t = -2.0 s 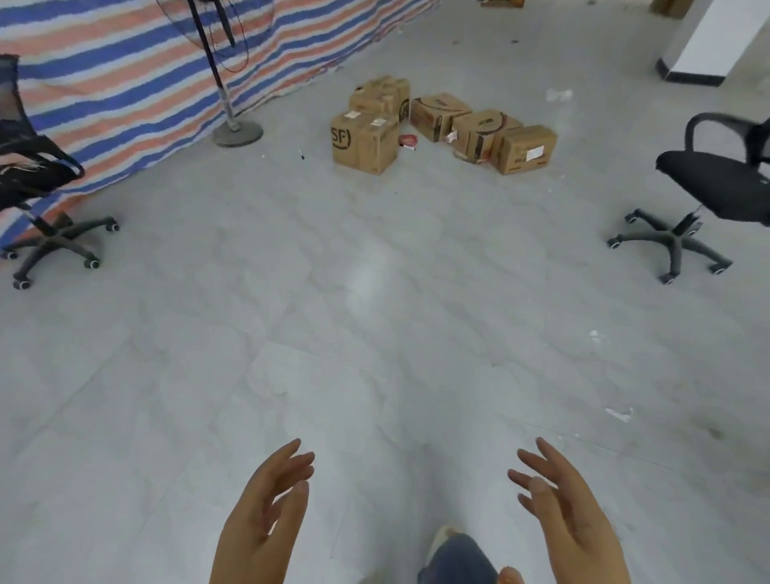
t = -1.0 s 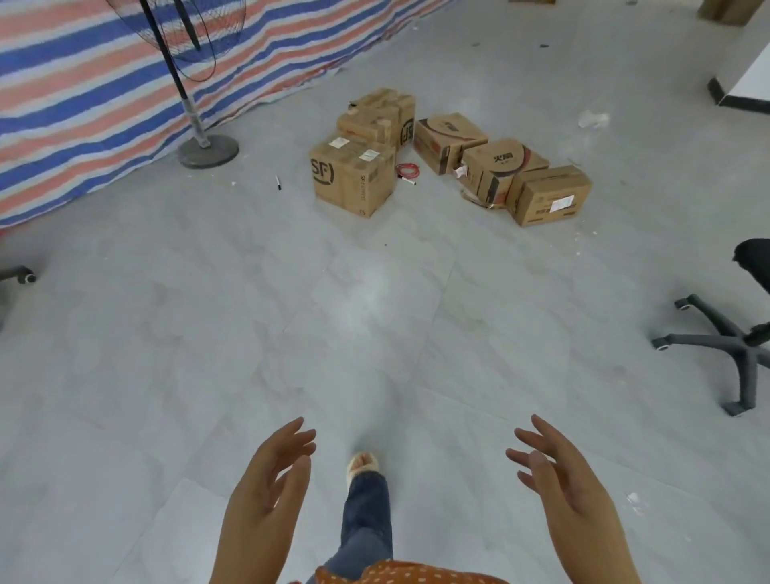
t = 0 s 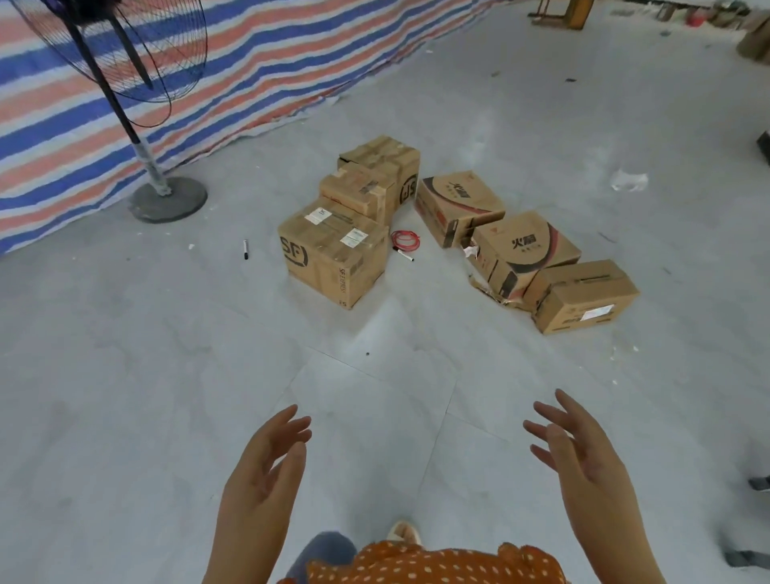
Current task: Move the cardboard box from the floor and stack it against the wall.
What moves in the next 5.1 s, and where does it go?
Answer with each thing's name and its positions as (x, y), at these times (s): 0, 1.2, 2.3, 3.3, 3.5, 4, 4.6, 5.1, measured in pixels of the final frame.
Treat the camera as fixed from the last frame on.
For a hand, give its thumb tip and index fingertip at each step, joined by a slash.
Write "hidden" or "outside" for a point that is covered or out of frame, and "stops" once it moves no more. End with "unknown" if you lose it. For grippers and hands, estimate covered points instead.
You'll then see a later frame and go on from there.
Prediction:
taped SF cardboard box with white shipping labels: (334, 250) (334, 250) (330, 245) (314, 179) (299, 156) (309, 156) (339, 295) (330, 461)
left hand: (300, 444)/(309, 411) (329, 143)/(327, 127) (345, 258)/(337, 269) (307, 162)/(303, 166) (311, 131)/(303, 137) (364, 96)/(342, 132) (451, 244)/(433, 272) (494, 451)/(475, 484)
right hand: (548, 421)/(547, 388) (418, 123)/(417, 121) (371, 229)/(369, 230) (343, 124)/(340, 124) (344, 93)/(338, 100) (348, 76)/(340, 82) (351, 165)/(341, 173) (303, 297)/(294, 314)

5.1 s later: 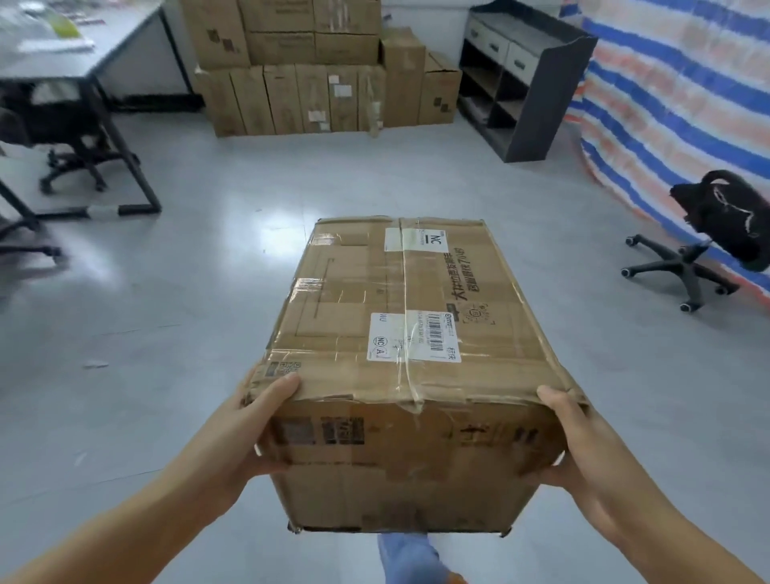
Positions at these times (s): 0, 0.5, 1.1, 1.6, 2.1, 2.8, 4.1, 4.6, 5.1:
taped SF cardboard box with white shipping labels: (409, 367) (320, 215) (185, 138) (163, 104) (159, 59) (155, 6) outside outside outside
left hand: (300, 376)/(305, 362) (245, 220)/(246, 217) (110, 126)/(114, 128) (98, 86)/(101, 91) (104, 40)/(104, 41) outside outside outside outside
right hand: (543, 385)/(526, 363) (397, 193)/(387, 189) (242, 118)/(236, 114) (206, 78)/(204, 81) (196, 40)/(191, 38) outside outside outside outside

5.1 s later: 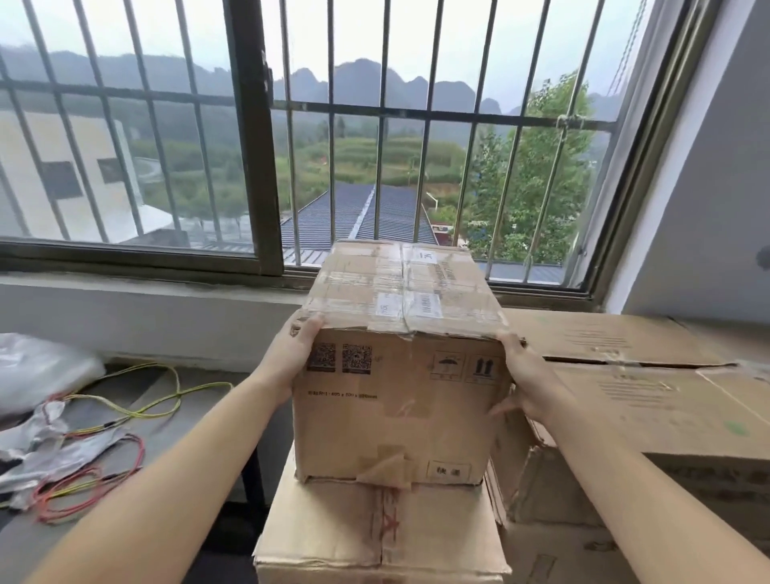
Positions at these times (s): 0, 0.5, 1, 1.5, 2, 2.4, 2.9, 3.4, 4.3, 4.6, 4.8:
taped SF cardboard box with white shipping labels: (399, 358) (400, 361) (394, 382) (394, 382) hidden hidden hidden hidden hidden hidden hidden
left hand: (326, 312)/(329, 310) (315, 320)/(313, 312) outside/(231, 553) outside unknown
right hand: (490, 330)/(481, 334) (510, 333)/(510, 339) outside unknown

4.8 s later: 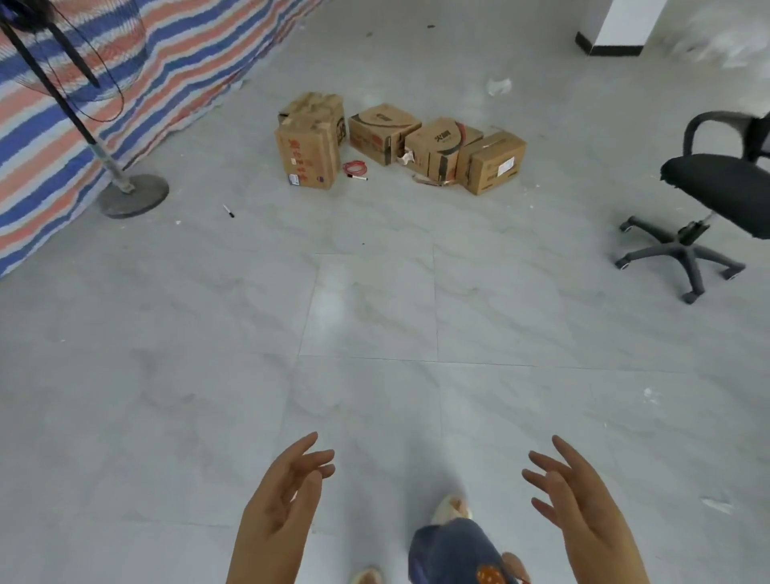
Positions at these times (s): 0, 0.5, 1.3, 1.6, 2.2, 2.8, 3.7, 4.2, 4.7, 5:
narrow cardboard box with loose printed tape: (492, 161) (492, 161) (492, 161) (492, 161) (492, 161) (492, 161) (490, 165) (496, 119) (490, 34) (461, 7)
left hand: (320, 470)/(333, 437) (439, 246)/(441, 229) (433, 101)/(440, 91) (433, 89)/(439, 79) (464, 32)/(462, 37) (469, 70)/(466, 78) (472, 150)/(469, 152) (480, 108)/(478, 110) (475, 27)/(473, 24) (457, 3)/(449, 7)
right hand: (546, 472)/(542, 440) (582, 247)/(581, 227) (531, 66)/(531, 91) (527, 47)/(528, 83) (533, 42)/(534, 49) (516, 77)/(518, 80) (491, 161)/(492, 169) (506, 111)/(509, 110) (507, 24)/(509, 23) outside

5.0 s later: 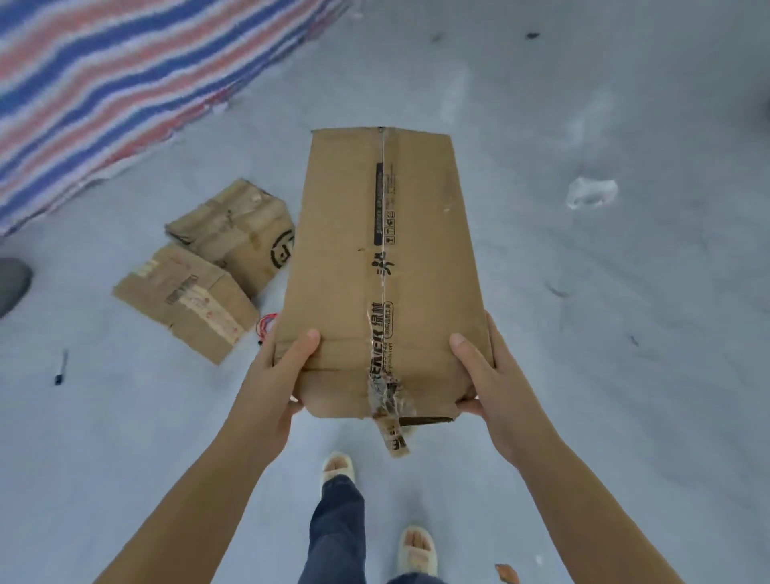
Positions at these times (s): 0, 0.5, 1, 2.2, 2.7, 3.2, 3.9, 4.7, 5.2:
narrow cardboard box with loose printed tape: (383, 275) (17, 543) hidden hidden hidden hidden hidden hidden hidden
left hand: (313, 333)/(304, 311) outside unknown
right hand: (449, 328)/(468, 295) (99, 575)/(108, 492) unknown

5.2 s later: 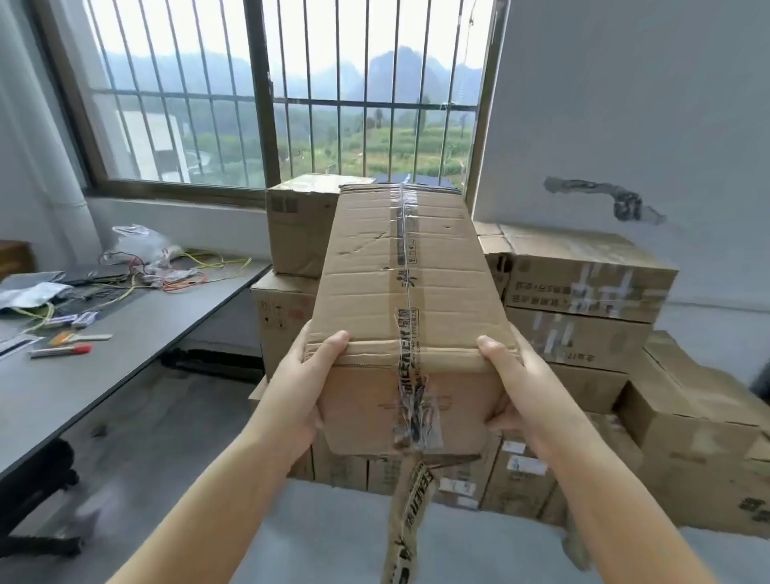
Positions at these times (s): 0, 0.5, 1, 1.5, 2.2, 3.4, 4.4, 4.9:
narrow cardboard box with loose printed tape: (409, 323) (416, 219) (409, 229) (399, 219) (403, 222) (403, 222) hidden hidden
left hand: (345, 327)/(341, 308) (365, 190)/(367, 182) (372, 173)/(376, 178) (372, 164)/(369, 168) (367, 162)/(366, 164) (349, 283)/(353, 278) (356, 397)/(376, 403) outside
right hand: (480, 331)/(491, 309) (441, 197)/(455, 194) (432, 181)/(429, 182) (425, 172)/(422, 174) (430, 186)/(435, 185) (394, 292)/(420, 317) (245, 516)/outside outside

